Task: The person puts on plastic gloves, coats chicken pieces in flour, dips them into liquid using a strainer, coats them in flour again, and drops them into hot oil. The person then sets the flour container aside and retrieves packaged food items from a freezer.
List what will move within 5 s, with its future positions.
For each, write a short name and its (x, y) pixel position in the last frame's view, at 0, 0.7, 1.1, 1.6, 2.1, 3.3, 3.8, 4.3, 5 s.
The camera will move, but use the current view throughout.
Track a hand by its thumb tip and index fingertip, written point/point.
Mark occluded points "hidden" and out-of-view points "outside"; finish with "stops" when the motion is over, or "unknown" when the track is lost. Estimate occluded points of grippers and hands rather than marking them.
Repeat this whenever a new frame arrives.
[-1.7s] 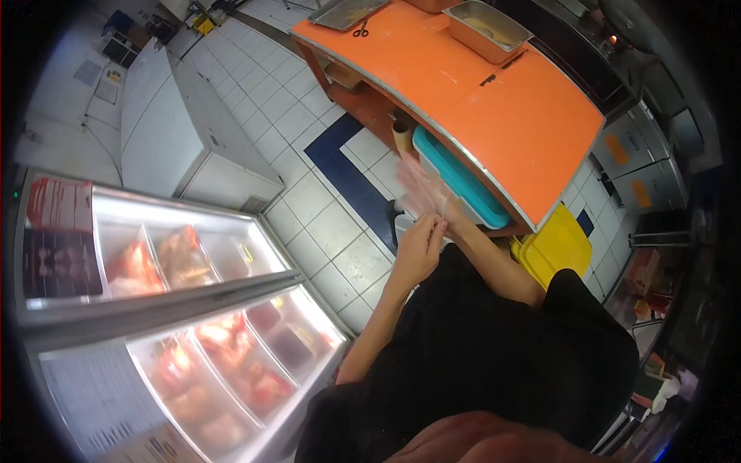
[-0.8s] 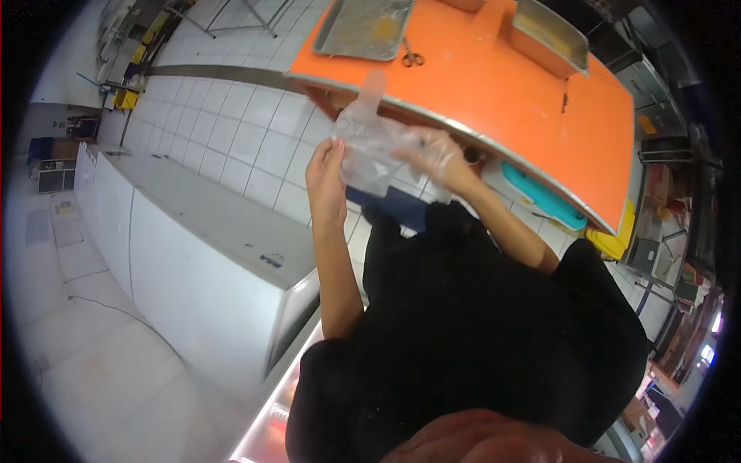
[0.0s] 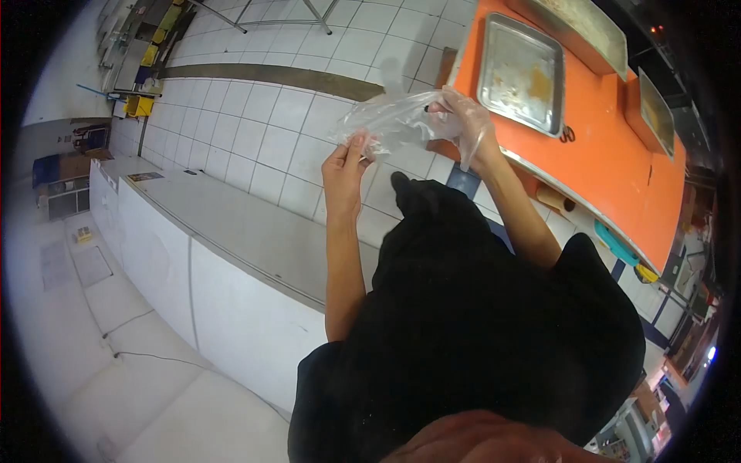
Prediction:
left hand: (364, 136)/(367, 138) (261, 11)/(264, 15) outside outside outside unknown
right hand: (450, 94)/(439, 95) (259, 16)/(263, 15) outside outside outside unknown

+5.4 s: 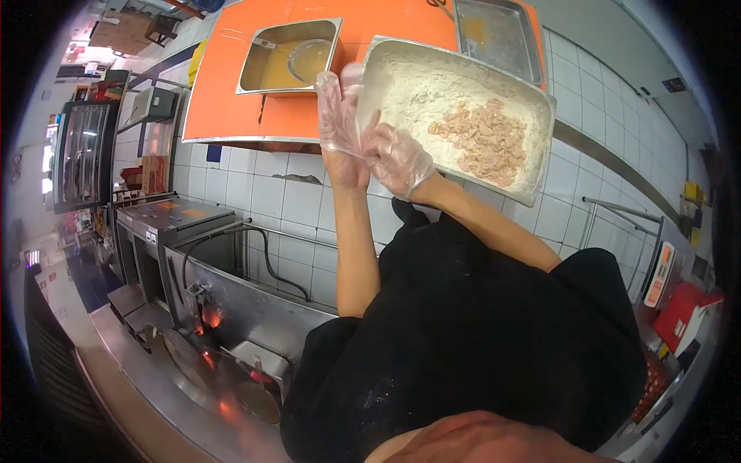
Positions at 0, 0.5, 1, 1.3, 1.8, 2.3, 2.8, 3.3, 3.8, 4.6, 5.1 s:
large steel pan of flour: (456, 118) (456, 118) (456, 118) (451, 113) (451, 122) (451, 122) (451, 122) (448, 126) (449, 126) (439, 126) (439, 126)
bunch of chicken pieces: (483, 139) (483, 139) (483, 139) (483, 139) (496, 156) (475, 133) (472, 139) (461, 130) (502, 129) (493, 137) (482, 131)
left hand: (323, 115)/(326, 87) (362, 85)/(356, 72) (333, 72)/(363, 58) (362, 80)/(365, 77) (455, 118)/(433, 116) (450, 126)/(448, 122) (464, 116)/(462, 108) (389, 120)/(389, 111) (385, 121)/(385, 102) (465, 148)/(454, 136) (462, 103)/(447, 92)
right hand: (370, 161)/(365, 150) (379, 154)/(378, 151) (386, 132)/(391, 135) (405, 105)/(412, 96) (486, 120)/(503, 108) (493, 143)/(502, 132) (480, 106)/(492, 106) (459, 138)/(460, 117) (462, 149)/(453, 141) (492, 125)/(485, 97) (488, 110)/(494, 92)

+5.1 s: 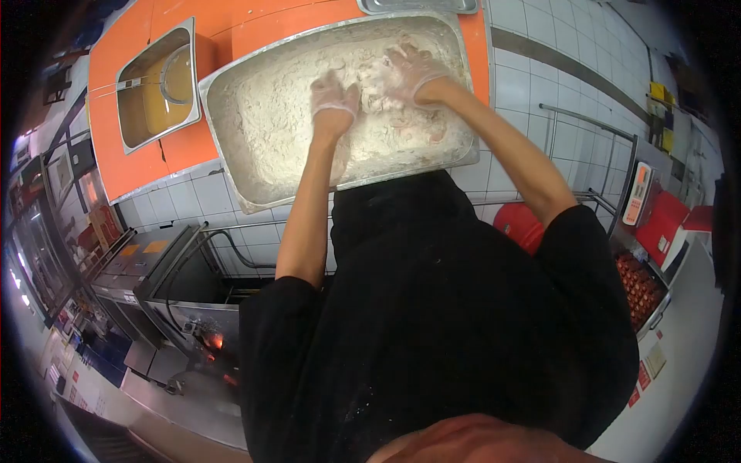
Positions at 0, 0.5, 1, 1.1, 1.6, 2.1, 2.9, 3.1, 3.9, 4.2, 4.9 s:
bunch of chicken pieces: (391, 111) (383, 109) (384, 109) (380, 108) (385, 106) (372, 109) (377, 113) (386, 114) (382, 103) (365, 109) (369, 111)
left hand: (356, 85)/(335, 72) (367, 91)/(365, 81) (359, 95)/(363, 89) (346, 103)/(352, 95) (345, 83)/(332, 65) (371, 124)/(360, 92) (373, 135)/(351, 102) (371, 124)/(358, 104) (367, 110)/(351, 89) (279, 140)/(266, 123) (216, 140)/(213, 146)
right hand: (392, 87)/(398, 56) (370, 80)/(375, 61) (388, 108)/(384, 94) (394, 81)/(395, 80) (383, 76)/(392, 61) (371, 124)/(379, 90) (392, 136)/(392, 105) (395, 113)/(394, 85) (393, 100)/(397, 71) (396, 119)/(384, 79) (388, 108)/(366, 79)

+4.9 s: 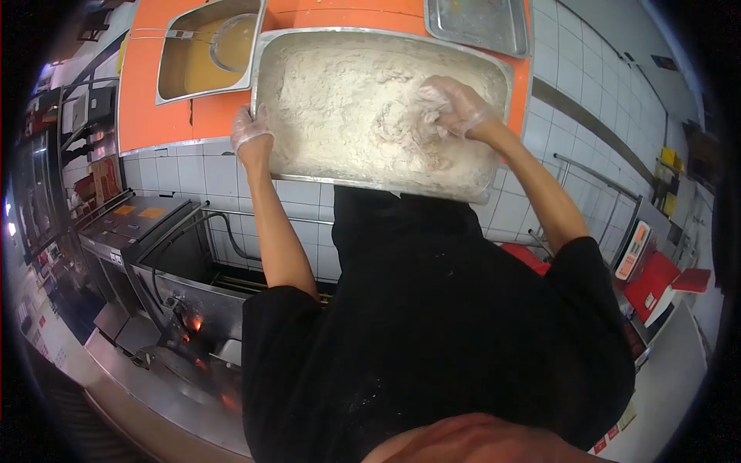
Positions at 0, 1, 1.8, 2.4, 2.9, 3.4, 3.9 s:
wire mesh strainer: (234, 43) (190, 45) (196, 52) (203, 52) (207, 52) (223, 46) (214, 45)
bunch of chicken pieces: (421, 118) (408, 116) (412, 114) (307, 21) (220, 50) (235, 45) (227, 42)
left hand: (265, 106)/(258, 112) (148, 66)/(149, 64) (156, 77)/(156, 79) (150, 97)/(155, 98) (158, 91)/(163, 95) (177, 71)/(179, 74) (164, 83)/(168, 84)
right hand: (442, 119)/(428, 87) (369, 109)/(375, 76) (364, 100)/(384, 77) (199, 28)/outside (168, 51)/(173, 24) (292, 73)/(306, 52) (327, 90)/(343, 71)

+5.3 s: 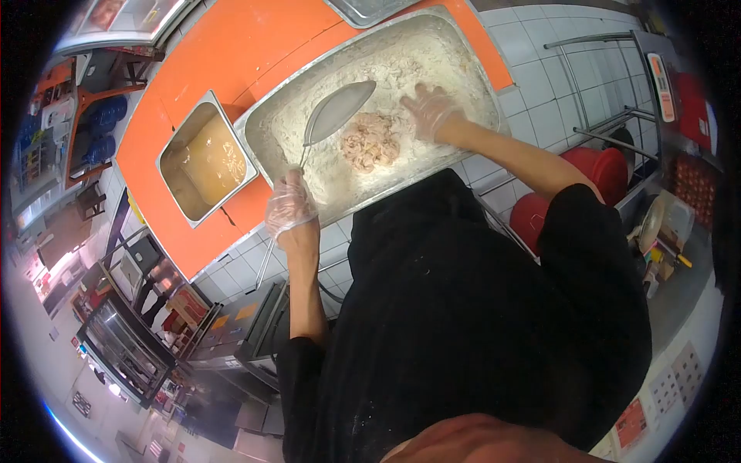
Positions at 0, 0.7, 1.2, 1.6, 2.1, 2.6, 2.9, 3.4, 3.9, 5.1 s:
wire mesh strainer: (339, 112) (327, 123) (332, 123) (353, 116) (217, 150) (222, 141) (229, 139) (213, 146) (200, 157) (179, 150)
bunch of chicken pieces: hidden hidden (421, 88) (341, 125) (208, 155) (213, 147) (220, 144) (204, 152) (194, 159) hidden
left hand: (300, 189)/(299, 174) (296, 198)/(292, 188) (303, 192)/(301, 186) (316, 184)/(318, 182) (209, 220)/(214, 217) (195, 189)/(195, 188) (203, 184)/(202, 184) (192, 199)/(194, 200) (194, 221)/(200, 221) (186, 213)/(191, 212)
right hand: (420, 122)/(411, 96) (392, 91)/(378, 74) (411, 84)/(414, 54) (345, 121)/(328, 91) (431, 125)/(428, 110) (370, 87)/(365, 57) (376, 76)/(364, 59) (382, 63)/(379, 55) (393, 70)/(395, 65) (372, 93)/(381, 69)

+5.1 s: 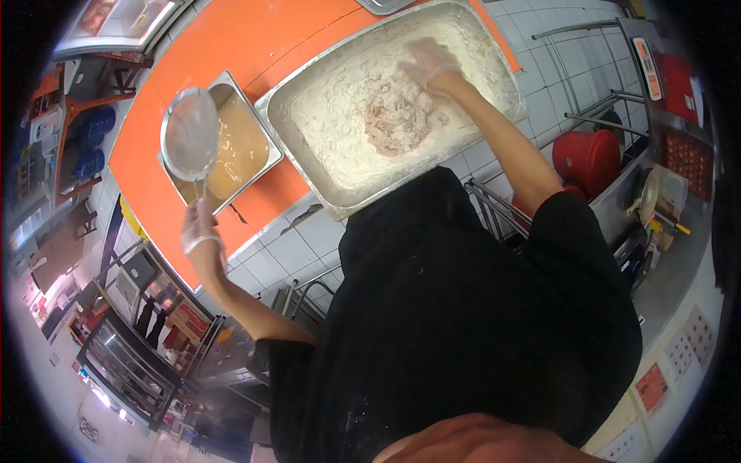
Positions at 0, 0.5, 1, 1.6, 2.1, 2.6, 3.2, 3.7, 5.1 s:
wire mesh strainer: (191, 133) (220, 143) (227, 138) stops
bunch of chicken pieces: (394, 123) (419, 105) (385, 110) (380, 105) (387, 105) (385, 114) (391, 112) (385, 105) (368, 111)
left hand: (202, 201)/(207, 201) (205, 189)/(201, 192) (381, 115)/(370, 117) (407, 130)/(401, 129) (361, 107)/(353, 100) (359, 106)/(353, 109) (378, 124)/(360, 122) (360, 84)/(361, 77) (348, 142)/(341, 142)
right hand: (401, 74)/(406, 51) (359, 137)/(364, 123) (386, 108)/(385, 94) (404, 112)/(402, 118) (381, 76)/(369, 75) (375, 91)/(369, 86) (408, 103)/(412, 93) (371, 75)/(368, 71) (424, 119)/(421, 118)

